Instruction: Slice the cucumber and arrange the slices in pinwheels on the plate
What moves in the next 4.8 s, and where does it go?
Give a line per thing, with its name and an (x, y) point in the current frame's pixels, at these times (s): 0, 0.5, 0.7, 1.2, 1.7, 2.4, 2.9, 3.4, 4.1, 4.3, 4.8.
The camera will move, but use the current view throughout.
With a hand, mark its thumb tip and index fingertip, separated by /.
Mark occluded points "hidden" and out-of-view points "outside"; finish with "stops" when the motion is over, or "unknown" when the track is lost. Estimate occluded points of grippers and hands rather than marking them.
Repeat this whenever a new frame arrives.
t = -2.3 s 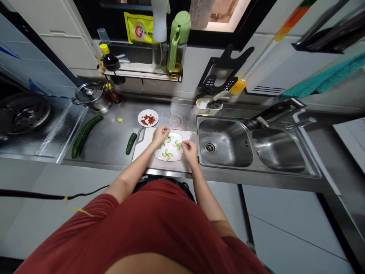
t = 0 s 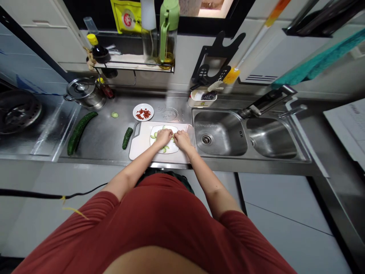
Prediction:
left hand: (171, 135)/(172, 135) (172, 136)/(172, 136) (172, 136)/(172, 136) (172, 136)/(172, 136) (171, 135)/(172, 135) (171, 135)/(172, 134) (145, 122)/(147, 120) (145, 117)/(145, 117) (147, 116)/(146, 116) (146, 115)/(145, 116) (142, 114)/(142, 114)
right hand: (174, 137)/(174, 137) (175, 137)/(174, 137) (176, 137)/(175, 137) (176, 137)/(176, 137) (177, 136)/(176, 136) (174, 136)/(174, 137) (180, 141)/(179, 142) (179, 143)/(178, 145) (183, 145)/(182, 147) stops

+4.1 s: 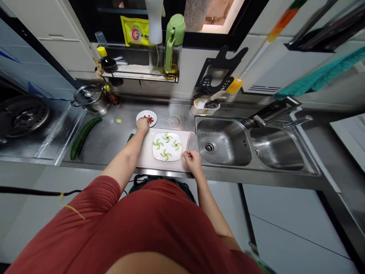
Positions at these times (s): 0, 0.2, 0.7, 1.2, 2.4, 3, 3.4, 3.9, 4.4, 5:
small red chili piece: hidden hidden hidden hidden (150, 121) (168, 142) (169, 144) (169, 148) (167, 153) (165, 154)
left hand: (149, 122)/(149, 122) (149, 122)/(148, 122) (145, 120)/(145, 121) (147, 123)/(146, 123) (152, 121)/(150, 119) (170, 143)/(167, 140) (170, 144)/(167, 142) (162, 143)/(161, 140) (161, 151)/(162, 148) (163, 153)/(163, 151)
right hand: (185, 154)/(184, 155) (185, 153)/(184, 155) (184, 152)/(183, 154) (183, 153)/(182, 154) (178, 147)/(177, 148) (170, 144)/(169, 145) (171, 145)/(169, 146) (171, 148)/(169, 149) (169, 153)/(168, 155) (167, 154)/(167, 155)

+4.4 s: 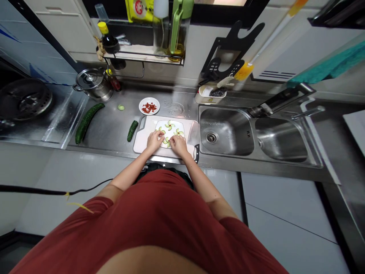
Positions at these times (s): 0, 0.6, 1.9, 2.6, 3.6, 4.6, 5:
left hand: (163, 138)/(164, 135) (166, 140)/(165, 138) (167, 141)/(166, 139) (167, 141)/(166, 139) (142, 113)/(143, 113) (149, 112)/(144, 110) (148, 112)/(145, 110)
right hand: (171, 140)/(170, 142) (169, 141)/(169, 143) (170, 141)/(170, 142) (170, 141)/(170, 142) (182, 142)/(181, 142) stops

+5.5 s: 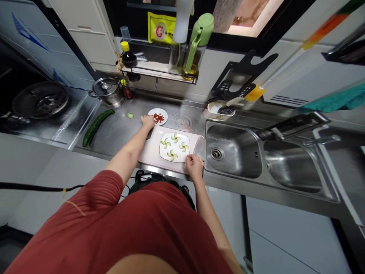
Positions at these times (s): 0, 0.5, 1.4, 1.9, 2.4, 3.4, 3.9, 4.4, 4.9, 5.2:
small red chili piece: hidden hidden (178, 151) (173, 158) (170, 151) (164, 146) (165, 145) (164, 145) (167, 145) (167, 145)
left hand: (153, 121)/(152, 120) (154, 122)/(153, 120) (179, 149)/(177, 146) (176, 151)/(175, 147) (161, 139)/(161, 136) (163, 141)/(162, 136) stops
right hand: (188, 158)/(187, 158) (187, 158)/(185, 158) (179, 150)/(177, 147) (176, 152)/(175, 152) (172, 145)/(171, 145) (167, 142)/(167, 143) stops

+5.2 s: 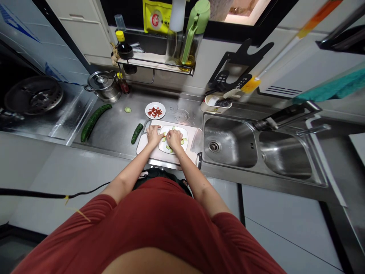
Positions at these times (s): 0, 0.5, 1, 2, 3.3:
white square plate with cucumber pinwheels: (173, 140) (173, 140) (173, 140) (173, 139) (177, 134)
left hand: (163, 134)/(161, 128) (163, 135)/(162, 129) (158, 132)/(155, 126) (159, 147)/(159, 140) (162, 141)/(160, 135)
right hand: (168, 135)/(168, 136) (167, 135)/(167, 136) (185, 132)/(183, 132) (181, 151)/(185, 147) (186, 142)/(187, 144)

